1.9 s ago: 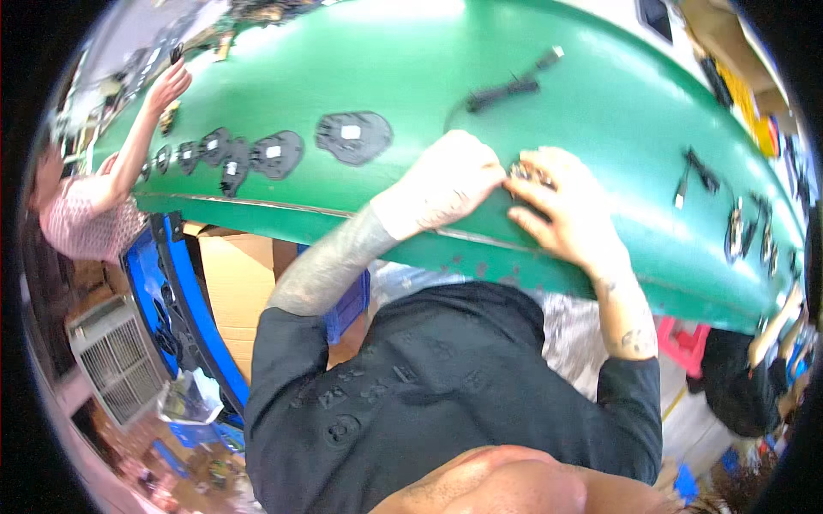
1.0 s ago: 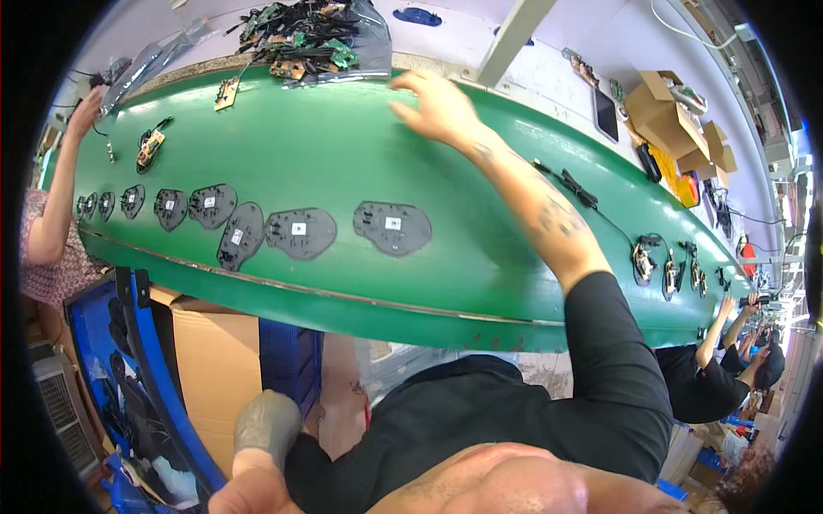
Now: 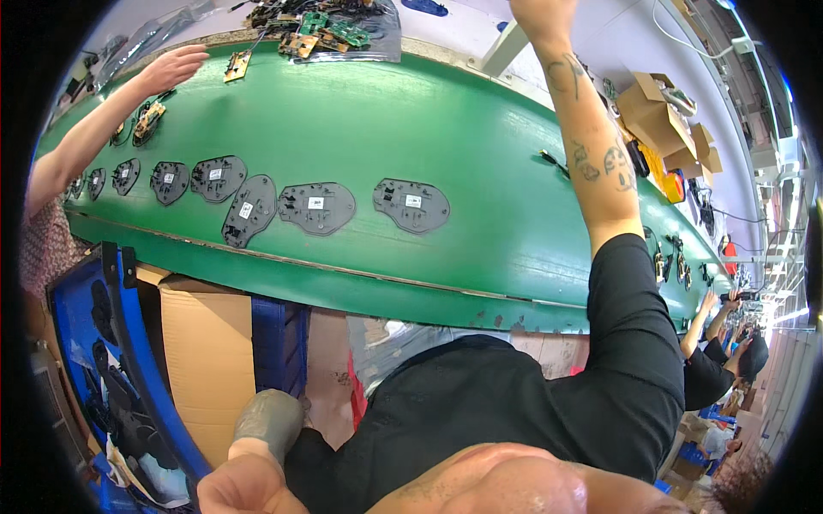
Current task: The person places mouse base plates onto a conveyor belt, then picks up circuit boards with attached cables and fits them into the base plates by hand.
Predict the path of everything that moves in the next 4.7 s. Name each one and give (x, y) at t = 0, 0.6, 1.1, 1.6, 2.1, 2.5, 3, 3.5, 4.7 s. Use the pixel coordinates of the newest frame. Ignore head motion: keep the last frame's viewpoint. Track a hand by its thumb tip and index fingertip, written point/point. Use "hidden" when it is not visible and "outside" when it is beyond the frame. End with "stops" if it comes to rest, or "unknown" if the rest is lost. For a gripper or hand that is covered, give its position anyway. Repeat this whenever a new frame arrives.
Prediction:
black mouse base plate: (411, 204) (411, 204) (411, 204) (411, 204) (448, 228) (483, 244) (485, 243) (485, 243) (500, 248)
circuit board with black cable: hidden (406, 72) (415, 68) (440, 172) (518, 185) (520, 198) (546, 213) (501, 194) (512, 202)
left hand: outside (361, 111)/(345, 78) (409, 68)/(401, 54) (429, 175)/(416, 157) (434, 243)/(434, 204) (473, 269)/(484, 237) (513, 223)/(519, 201) (421, 173)/(406, 138) (475, 237)/(482, 221)
right hand: outside (568, 112)/(561, 109) (571, 171)/(560, 166) (439, 183)/(454, 148) (515, 195)/(520, 171) (523, 210)/(525, 185) (545, 227)/(541, 196) (503, 203)/(500, 177) (509, 204)/(517, 183)

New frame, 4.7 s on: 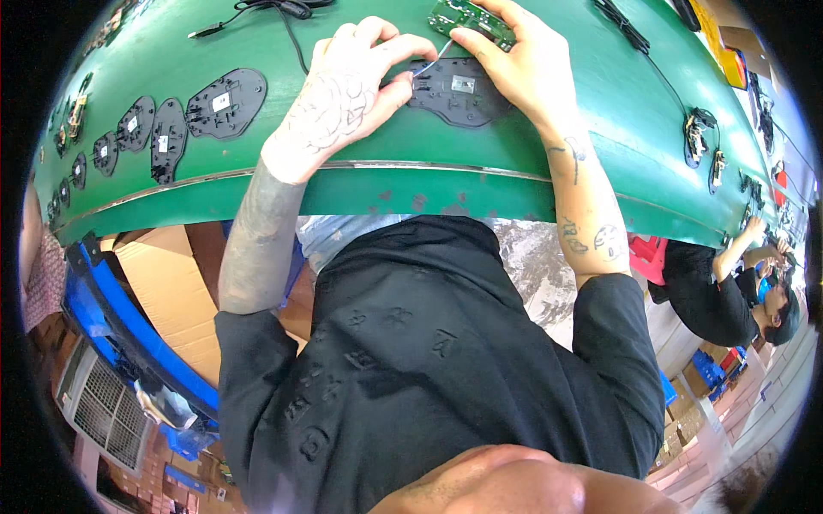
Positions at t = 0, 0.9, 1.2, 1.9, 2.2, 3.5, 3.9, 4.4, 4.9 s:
black mouse base plate: (460, 90) (461, 92) (463, 92) (427, 101) (431, 96) (437, 99) (431, 99) (425, 96) (486, 62)
black mouse base plate: (225, 104) (225, 104) (225, 104) (225, 104) (225, 104) (225, 104) (225, 104) (225, 104) (256, 101)
circuit board with black cable: (471, 22) (437, 84) (443, 84) (411, 91) (421, 87) (424, 90) (420, 90) (412, 88) (477, 53)
left hand: (411, 78)/(419, 54) (403, 86)/(426, 50) (400, 90)/(426, 58) (383, 108)/(399, 58) (405, 102)/(399, 59) (364, 106)/(358, 89) (357, 91)/(361, 79) (362, 85)/(362, 74) (289, 98)/(270, 70)
right hand: (466, 25)/outside (473, 110)/(444, 87) (476, 115)/(457, 94) (449, 116)/(429, 95) (460, 103)/(447, 72) (458, 93)/(458, 74) (435, 101)/(439, 70) (432, 102)/(437, 69) (477, 58)/(473, 35)

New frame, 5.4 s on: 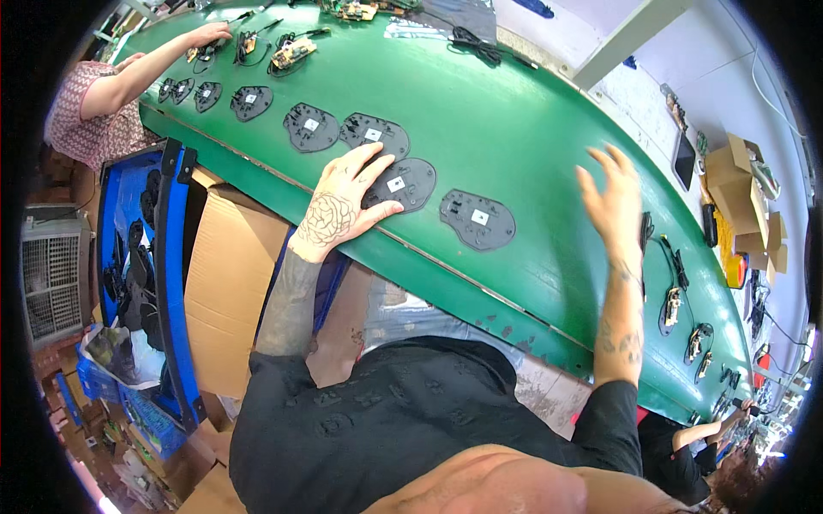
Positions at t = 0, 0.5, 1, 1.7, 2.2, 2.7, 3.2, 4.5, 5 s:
black mouse base plate: (477, 218) (477, 218) (477, 218) (477, 218) (477, 218) (477, 218) (477, 218) (477, 218) (530, 266)
circuit board with black cable: hidden hidden (538, 69) (543, 84) (518, 90) (554, 147) (552, 152) (565, 227) (564, 234)
circuit board with black cable: hidden hidden (486, 53) (527, 102) (503, 111) (500, 99) (497, 86) hidden hidden
left hand: (395, 205)/(390, 155) (403, 205)/(392, 155) (473, 101)/(473, 70) (493, 81)/(534, 77) (495, 105)/(505, 86) (511, 96)/(542, 84) (482, 212)/(493, 187) (509, 234)/(502, 224) (504, 245)/(495, 238)
right hand: (582, 170)/(591, 149) outside (645, 170)/(645, 161) (652, 242)/(648, 235) (646, 228)/(646, 222) (676, 212)/(684, 207) (538, 163)/(560, 145) (583, 220)/(565, 214) (566, 237)/(571, 225)

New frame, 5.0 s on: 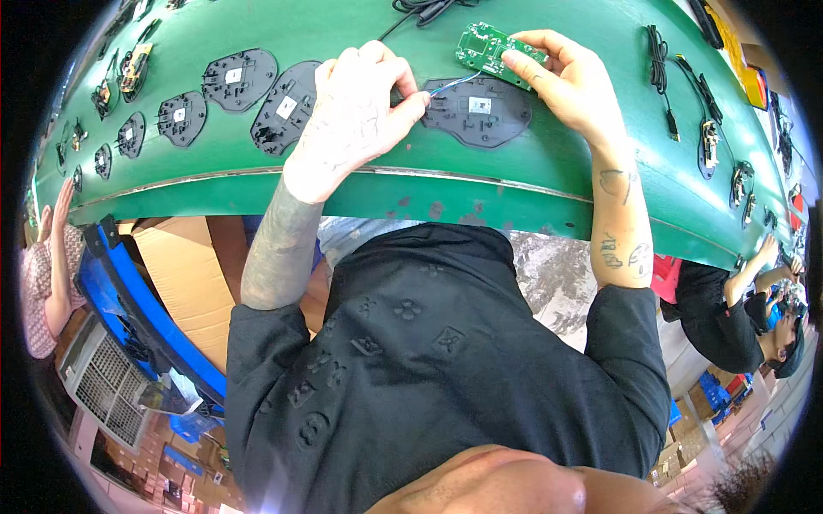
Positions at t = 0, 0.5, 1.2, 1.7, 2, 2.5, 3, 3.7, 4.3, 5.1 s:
black mouse base plate: (477, 111) (480, 109) (481, 113) (479, 110) (480, 116) (485, 116) (502, 115) (487, 116) (491, 120) (596, 96)
black mouse base plate: (285, 108) (285, 108) (285, 108) (285, 108) (285, 108) (285, 108) (285, 108) (285, 108) (285, 108) (332, 109)
black mouse base plate: (238, 80) (238, 80) (238, 80) (238, 80) (238, 80) (238, 80) (238, 80) (238, 80) (238, 80) (293, 74)
circuit board with black cable: (499, 55) (498, 48) (467, 104) (471, 100) (471, 104) (478, 105) (498, 105) (478, 106) (484, 109) (596, 91)
left hand: (419, 101)/(401, 98) (422, 90)/(443, 78) (428, 99)/(452, 74) (427, 119)/(444, 81) (444, 122)/(457, 80) (451, 120)/(454, 85) (478, 120)/(479, 83) (416, 113)/(416, 90) (429, 106)/(434, 98) (308, 69)/(291, 40)
right hand: (506, 58)/(511, 41) (518, 56)/(513, 38) (499, 133)/(492, 115) (509, 129)/(495, 115) (504, 131)/(493, 116) (509, 122)/(506, 97) (520, 128)/(523, 93) (509, 107)/(515, 96) (516, 115)/(519, 103) (579, 84)/(584, 67)

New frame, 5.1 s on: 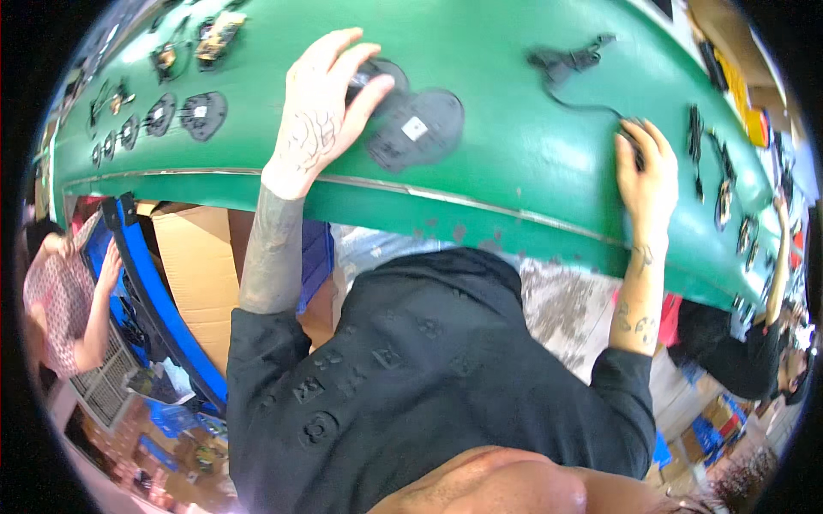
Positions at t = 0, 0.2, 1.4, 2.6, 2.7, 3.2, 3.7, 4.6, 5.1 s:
black mouse base plate: (633, 152) (671, 148) hidden (685, 163) stops
black mouse base plate: (373, 86) (359, 88) (296, 99) stops
circuit board with black cable: (633, 146) (671, 143) hidden (688, 158) stops
circuit board with black cable: hidden hidden outside (589, 78) (557, 89) (538, 101) outside outside (348, 30)
left hand: (386, 84)/(374, 51) (354, 103)/(339, 58) (374, 33)/outside unknown
right hand: (618, 139)/(624, 124) (658, 132)/(670, 121) unknown

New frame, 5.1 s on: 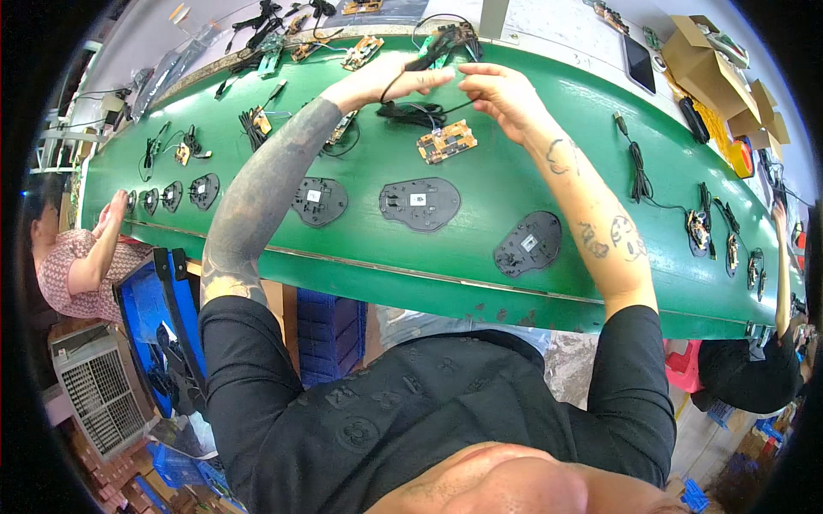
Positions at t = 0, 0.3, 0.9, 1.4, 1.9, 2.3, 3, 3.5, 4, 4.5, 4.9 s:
circuit board with black cable: (446, 141) (445, 141) (437, 122) (436, 106) hidden hidden hidden (571, 157) (570, 153) (599, 158) (627, 179)
left hand: (452, 80)/(428, 82) (421, 127)/(408, 105) (436, 81)/(416, 76) (445, 55)/(438, 56) (429, 55)/(426, 56) outside (295, 40)/(293, 39) (387, 139)/(376, 95) (488, 229)/(482, 177) (484, 238)/(477, 190) (501, 244)/(517, 207)
right hand: (458, 85)/(457, 71) (481, 95)/(477, 81) (439, 115)/(462, 88) (415, 123)/(461, 55) (469, 84)/(464, 29) (415, 115)/(429, 61) (347, 18)/outside (571, 138)/(579, 112) (572, 173)/(573, 137) (601, 151)/(608, 159) (626, 150)/(637, 125)

